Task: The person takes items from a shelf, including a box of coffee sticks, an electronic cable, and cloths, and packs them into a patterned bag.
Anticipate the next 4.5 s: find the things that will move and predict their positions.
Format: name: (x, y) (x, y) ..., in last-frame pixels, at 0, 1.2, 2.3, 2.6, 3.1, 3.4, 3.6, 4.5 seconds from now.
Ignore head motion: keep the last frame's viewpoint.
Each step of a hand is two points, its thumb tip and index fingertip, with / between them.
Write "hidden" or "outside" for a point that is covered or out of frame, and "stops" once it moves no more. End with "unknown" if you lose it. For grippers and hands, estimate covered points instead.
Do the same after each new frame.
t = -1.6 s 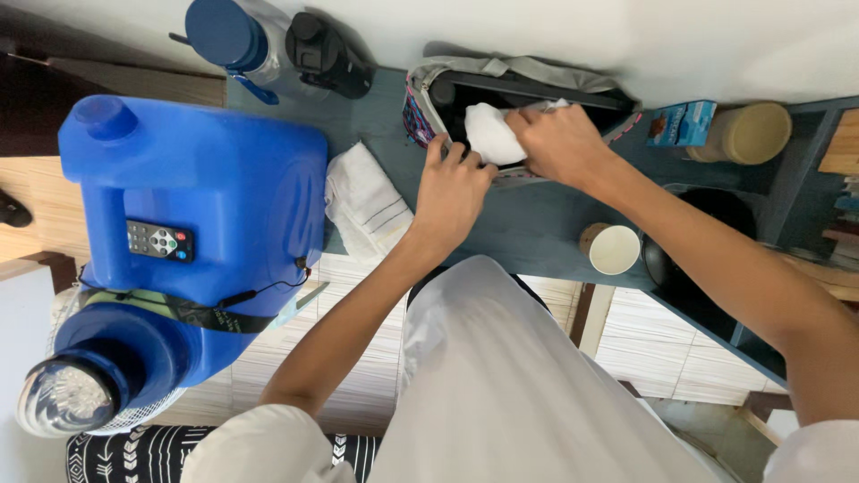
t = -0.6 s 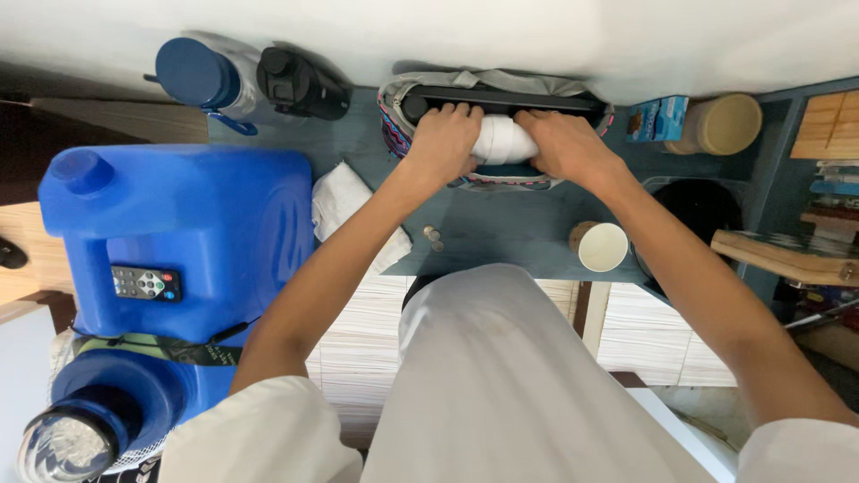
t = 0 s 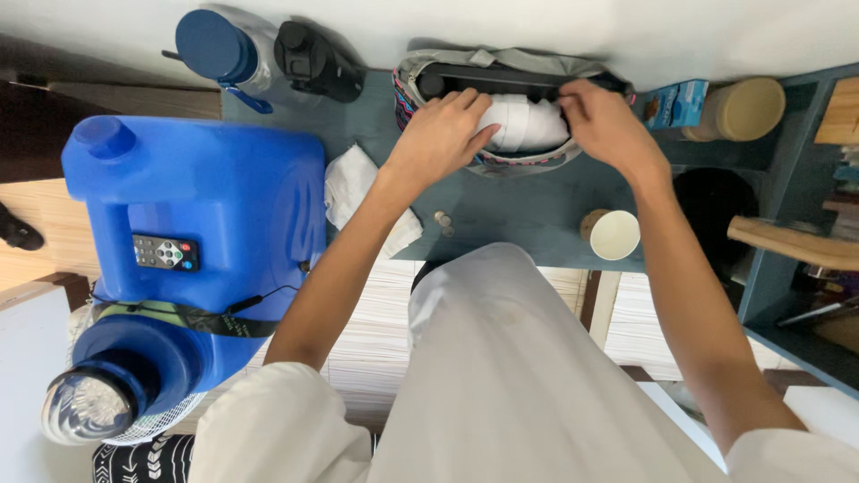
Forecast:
colorful patterned tote bag: (513, 114) (459, 195) stops
small pile of coins: (443, 221) (426, 226) (430, 219) (435, 228) hidden hidden hidden hidden
left hand: (492, 129)/(481, 110) (405, 250)/(402, 228) (418, 230)/(406, 211) (419, 236)/(414, 215) (494, 327)/(493, 319) (520, 425)/(514, 414) (525, 408)/(520, 400) (565, 404)/(559, 396)
right hand: (567, 98)/(563, 86) (429, 249)/(419, 219) (425, 228)/(433, 218) (431, 238)/(437, 224) (538, 297)/(529, 313) (536, 394)/(534, 398) (555, 421)/(540, 395) (549, 412)/(545, 401)

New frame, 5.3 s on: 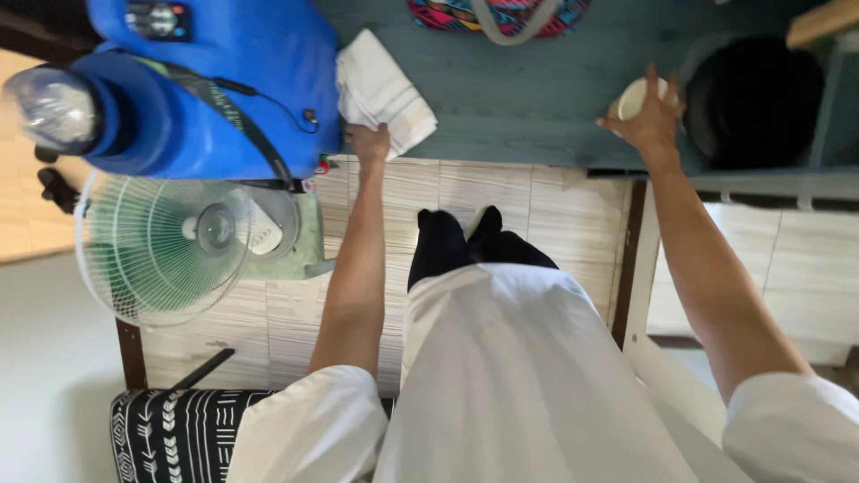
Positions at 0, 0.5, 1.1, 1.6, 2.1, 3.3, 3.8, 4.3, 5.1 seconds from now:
colorful patterned tote bag: (497, 16) (497, 16) (497, 16) (497, 16) (497, 16) outside outside outside outside
white striped towel: (383, 97) (379, 92) (365, 212) (356, 224) (367, 219) outside outside outside (503, 84)
paper cup: (642, 102) (577, 98) (386, 124) (381, 138) (383, 131) (394, 139) stops
left hand: (388, 109)/(336, 114) (395, 115)/(351, 120) (375, 227)/(367, 208) (369, 235)/(360, 218) (378, 232)/(373, 214) outside outside outside (483, 64)/(487, 74)
right hand: (599, 129)/(654, 65) (541, 126)/(572, 63) (373, 159)/(349, 96) (372, 175)/(343, 118) (369, 172)/(345, 106) outside outside outside (450, 39)/outside

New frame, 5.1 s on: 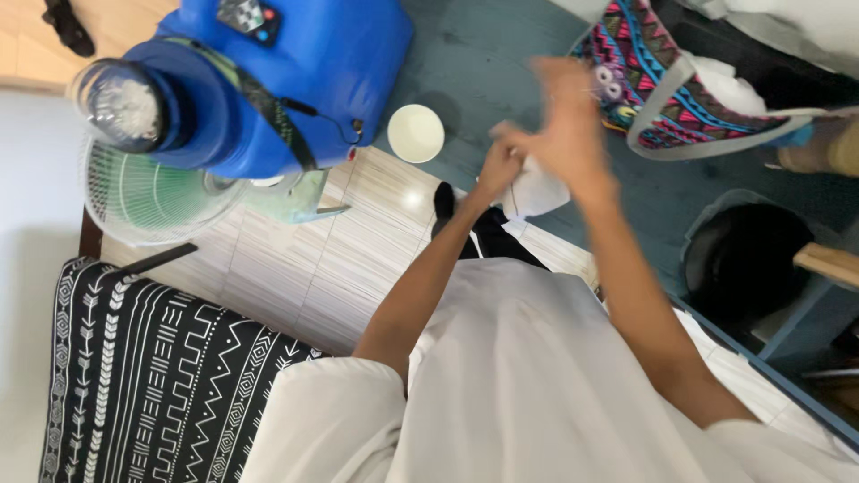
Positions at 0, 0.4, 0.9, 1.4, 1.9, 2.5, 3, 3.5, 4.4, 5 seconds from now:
white striped towel: (537, 188) (504, 202) (467, 154) (459, 95) (460, 88) (512, 75) (565, 90) (651, 92) (845, 87) outside
paper cup: (416, 133) (424, 136) (512, 23) (528, 7) (525, 3) outside stops
left hand: (530, 143)/(531, 151) (500, 171)/(502, 162) (464, 129)/(466, 126) (456, 99)/(442, 78) (453, 97)/(429, 63) (494, 80)/(485, 65) (577, 70)/(582, 37) (561, 68)/(559, 38) outside outside
right hand: (506, 136)/(538, 71) (420, 169)/(409, 98) (480, 50)/outside (480, 21)/outside (508, 15)/(507, 16) (538, 45)/(522, 49) (585, 64)/(602, 25) (800, 68)/(831, 28) outside outside

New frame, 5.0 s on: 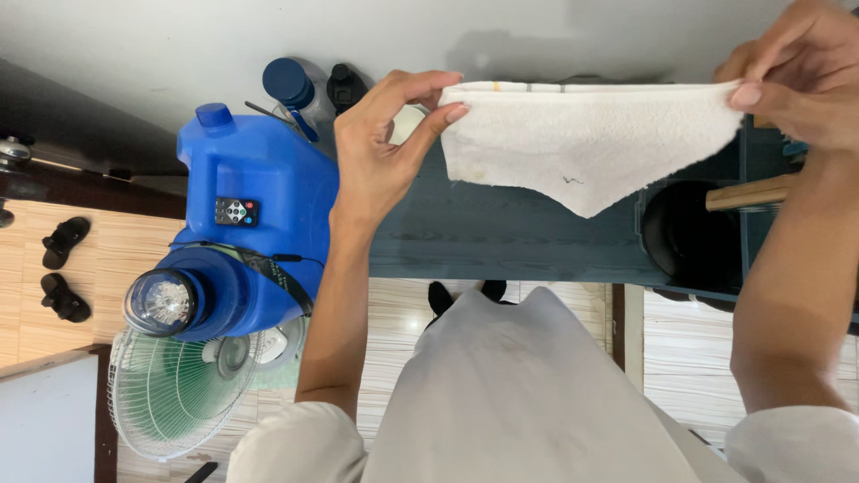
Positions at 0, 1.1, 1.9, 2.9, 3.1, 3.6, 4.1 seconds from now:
white striped towel: (584, 138) (533, 85) (492, 109) (516, 167) (552, 161) (599, 128) (624, 118)
left hand: (463, 113)/(454, 74) (525, 110)/(518, 79) (472, 84)/(472, 54) (468, 127)/(494, 111) (497, 166)/(503, 154) (520, 187)/(519, 175) (532, 184)/(532, 171)
right hand: (738, 79)/(747, 75) (546, 79)/(533, 83) (531, 111)/(540, 85) (501, 146)/(526, 106) (547, 136)/(562, 90) (600, 97)/(634, 48) (634, 96)/(668, 52)

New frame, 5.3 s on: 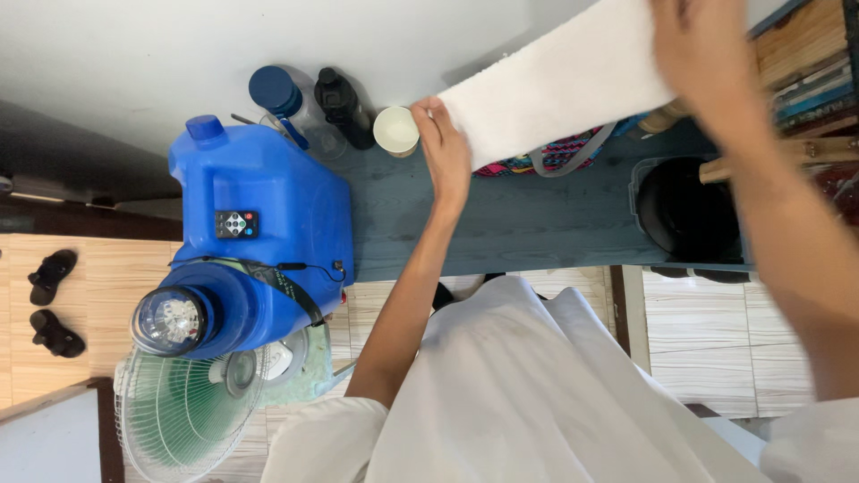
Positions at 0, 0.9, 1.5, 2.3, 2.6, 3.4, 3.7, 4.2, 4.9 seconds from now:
colorful patterned tote bag: (557, 154) (557, 154) (557, 154) (557, 154) (557, 154) (557, 154) (557, 154) (609, 48) (609, 19)
white striped towel: (557, 87) (443, 177) (439, 219) (371, 256) (373, 256) (391, 244) stops
left hand: (436, 102)/(444, 103) (447, 176)/(429, 162) (416, 218)/(402, 200) (373, 266)/(362, 272) (376, 262)/(363, 273) (381, 265)/(363, 281) (444, 194)/(419, 180) (496, 64)/(479, 69) (530, 62)/(514, 54)
right hand: outside/(666, 4) (445, 178)/(461, 179) (453, 188)/(434, 198) (370, 256)/(356, 226) (380, 248)/(369, 220) (428, 212)/(422, 187) (594, 85)/(593, 72) (574, 50)/(564, 59) (561, 126)/(564, 122)

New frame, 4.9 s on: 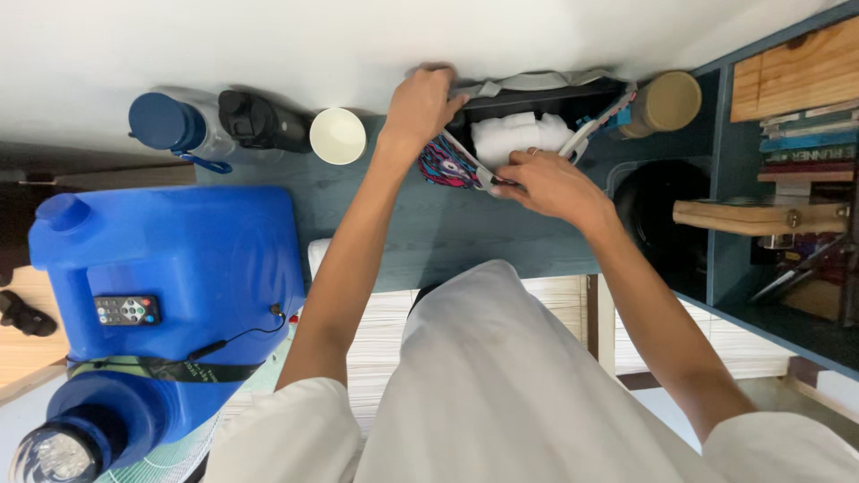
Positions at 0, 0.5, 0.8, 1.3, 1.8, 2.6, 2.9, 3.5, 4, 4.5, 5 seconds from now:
colorful patterned tote bag: (523, 131) (525, 129) (528, 135) (534, 133) (529, 133) (526, 137) (528, 137) (534, 140) (535, 137) (528, 148) (522, 153)
left hand: (466, 97)/(447, 84) (475, 102)/(469, 98) (483, 100)/(468, 101) (463, 107)/(467, 113) (438, 152)/(438, 122) (419, 144)/(411, 126) (420, 143)/(413, 130) (424, 152)/(416, 150) (455, 157)/(448, 131) (449, 168)/(440, 143) (432, 167)/(434, 155)
right hand: (495, 194)/(502, 182) (504, 187)/(518, 181) (483, 184)/(500, 174) (465, 158)/(483, 148) (462, 145)/(448, 123) (406, 122)/(423, 119) (414, 123)/(431, 122) (460, 132)/(469, 137) (465, 125)/(471, 137) (480, 142)/(493, 150) (613, 123)/(621, 137)

